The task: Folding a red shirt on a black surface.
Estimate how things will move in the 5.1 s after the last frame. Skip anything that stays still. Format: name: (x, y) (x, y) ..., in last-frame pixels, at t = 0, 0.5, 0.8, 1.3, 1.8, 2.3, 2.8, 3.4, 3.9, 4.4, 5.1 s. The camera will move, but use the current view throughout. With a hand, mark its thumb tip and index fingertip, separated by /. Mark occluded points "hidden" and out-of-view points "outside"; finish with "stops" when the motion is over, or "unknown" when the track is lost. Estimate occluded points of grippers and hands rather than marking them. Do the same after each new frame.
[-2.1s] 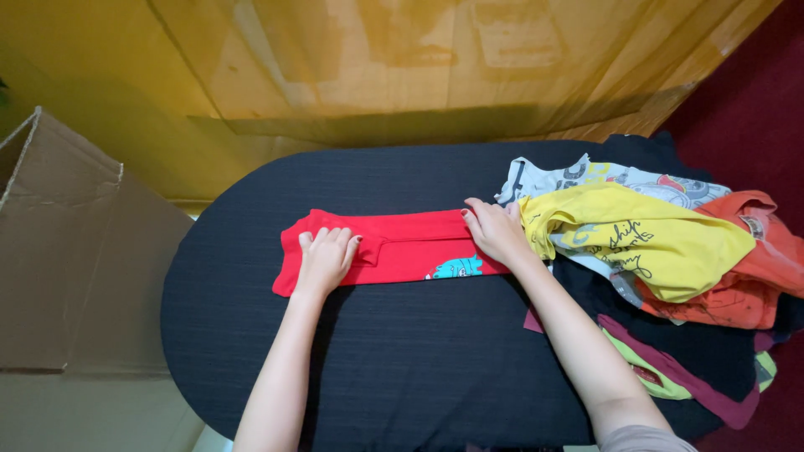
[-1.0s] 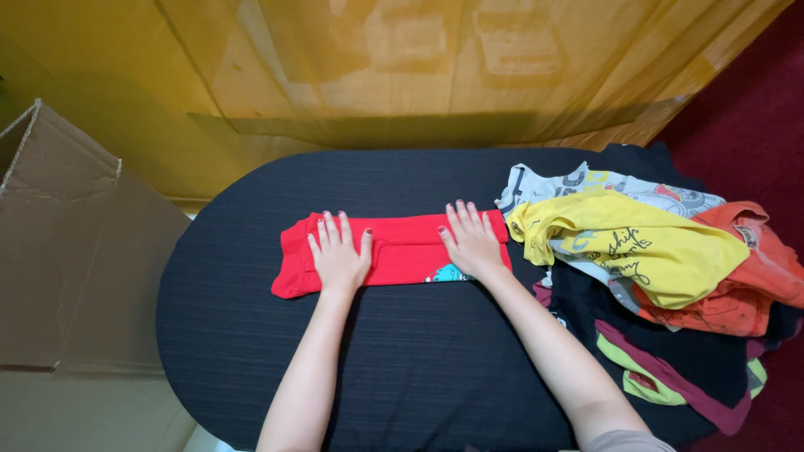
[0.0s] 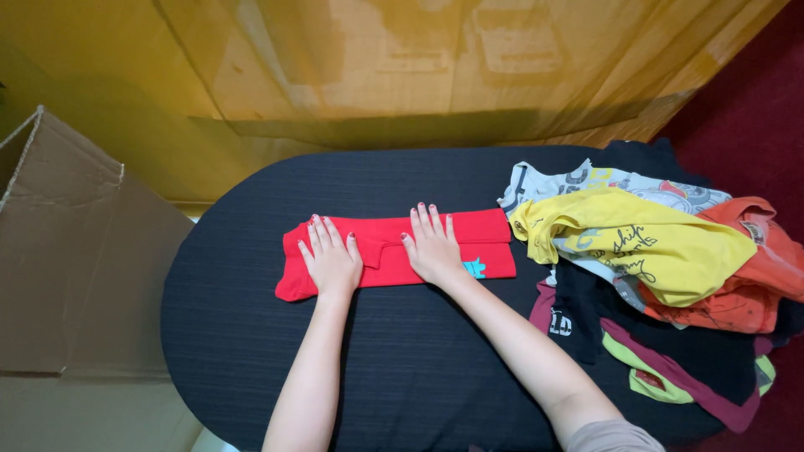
right hand: (404, 235)/(413, 211) (439, 232)/(453, 208) (459, 232)/(475, 208) (421, 232)/(434, 206) (425, 237)/(435, 210) (451, 234)/(467, 211) (405, 256)/(409, 227) (458, 240)/(471, 216) (403, 259)/(408, 229) (445, 254)/(447, 229) (429, 243)/(436, 216)

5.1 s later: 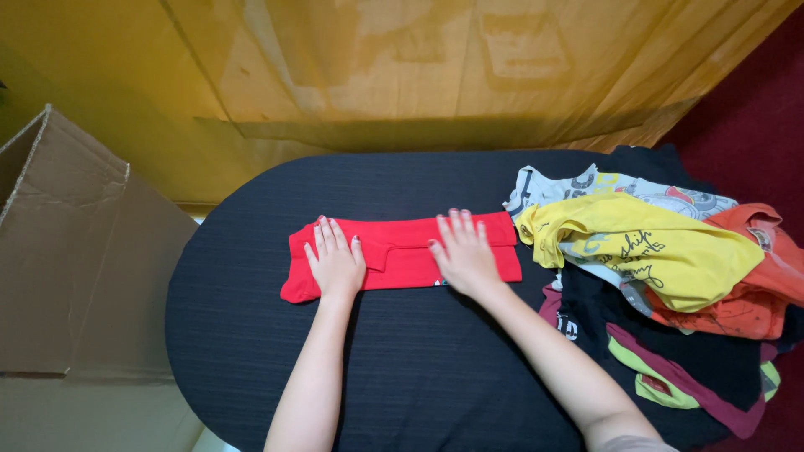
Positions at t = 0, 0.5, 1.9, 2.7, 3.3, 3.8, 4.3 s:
right hand: (433, 244)/(440, 217) (408, 245)/(414, 219) (401, 249)/(409, 222) (458, 246)/(478, 224) (391, 251)/(402, 223) (441, 244)/(450, 219) (454, 240)/(470, 216)

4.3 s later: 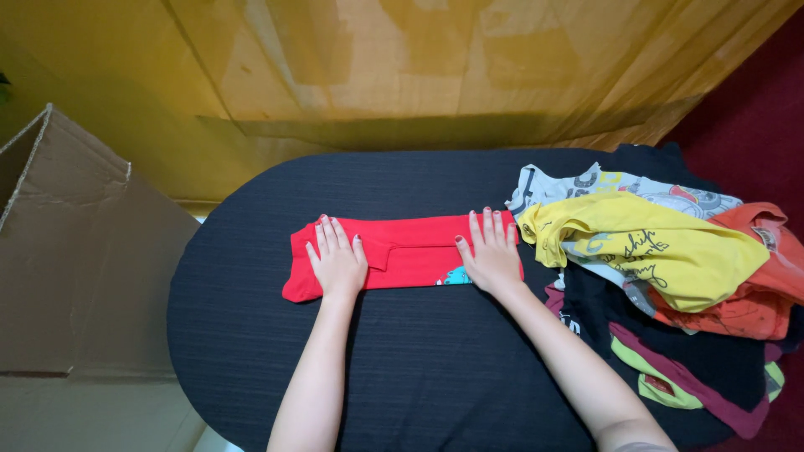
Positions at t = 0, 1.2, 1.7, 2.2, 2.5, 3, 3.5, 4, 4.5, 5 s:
right hand: (457, 239)/(473, 215) (464, 254)/(474, 229) (465, 250)/(476, 224) (476, 209)/(476, 189) (475, 216)/(473, 195) (460, 238)/(469, 214) stops

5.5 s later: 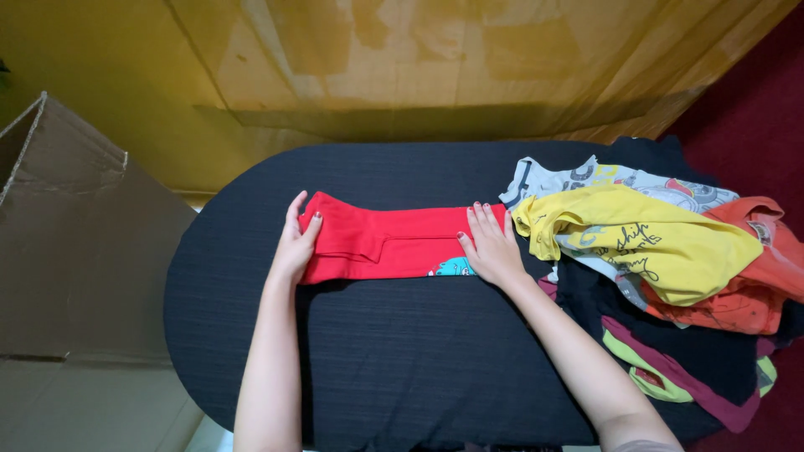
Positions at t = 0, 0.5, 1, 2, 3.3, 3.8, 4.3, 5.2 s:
red shirt: (400, 244) (414, 242) (440, 238) (456, 234) (460, 230) (461, 229) (455, 232) (455, 239)
left hand: (317, 215)/(304, 193) (361, 207)/(346, 184) (405, 208)/(393, 186) (440, 204)/(443, 193) (432, 199)/(466, 200) (449, 227)/(449, 208) (437, 240)/(431, 213) (425, 245)/(421, 218)
right hand: (459, 235)/(469, 210) (449, 222)/(455, 198) (425, 214)/(425, 190) (455, 211)/(464, 183) (468, 200)/(473, 175) (471, 197)/(477, 176) (478, 210)/(474, 178) (489, 235)/(494, 194)

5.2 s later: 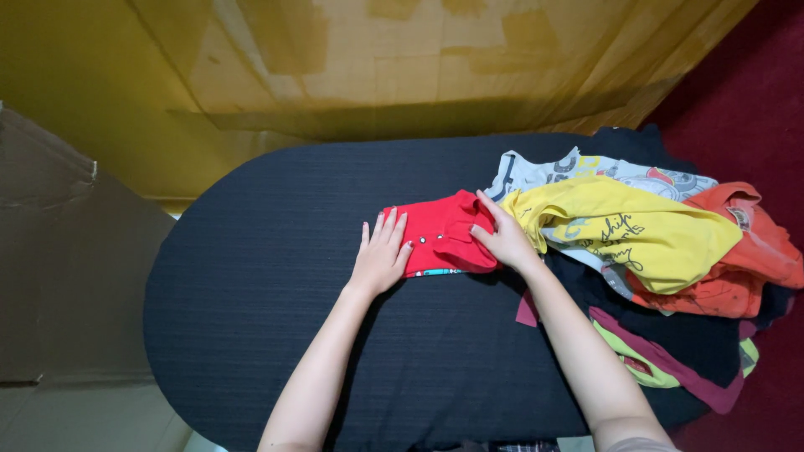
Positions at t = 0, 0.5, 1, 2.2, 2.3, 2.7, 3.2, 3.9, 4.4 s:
red shirt: (440, 236) (440, 236) (443, 236) (443, 236) (443, 236) (443, 236) (443, 236) (447, 235) (414, 245)
left hand: (411, 243)/(406, 216) (410, 243)/(406, 214) (408, 240)/(398, 214) (410, 246)/(393, 215) (409, 247)/(389, 215) (387, 207)/(386, 196) (397, 207)/(397, 190) (421, 200)/(408, 209) (379, 224)/(364, 240)
right hand: (474, 230)/(478, 189) (473, 223)/(479, 191) (470, 230)/(466, 221) (456, 240)/(459, 213) (456, 241)/(465, 214) (429, 247)/(434, 216) (440, 259)/(443, 227) (470, 255)/(479, 225) (443, 227)/(451, 197)

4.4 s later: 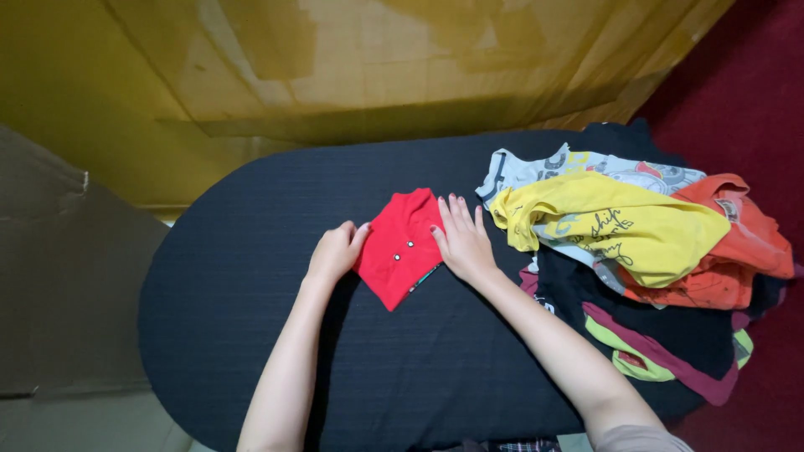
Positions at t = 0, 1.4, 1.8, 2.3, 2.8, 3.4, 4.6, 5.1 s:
red shirt: (404, 247) (409, 260) (409, 260) (409, 260) (409, 260) (407, 256) (380, 245) (294, 217)
left hand: (369, 227)/(355, 244) (393, 246)/(383, 221) (392, 257)/(381, 230) (389, 276)/(382, 246) (382, 272)/(375, 248) (377, 248)/(373, 225) (355, 245)/(353, 217) (269, 221)/(250, 192)
right hand: (433, 228)/(440, 199) (429, 255)/(440, 226) (427, 278)/(439, 245) (418, 298)/(427, 260) (424, 291)/(434, 257) (412, 266)/(427, 233) (402, 227)/(401, 199) (316, 203)/(302, 165)

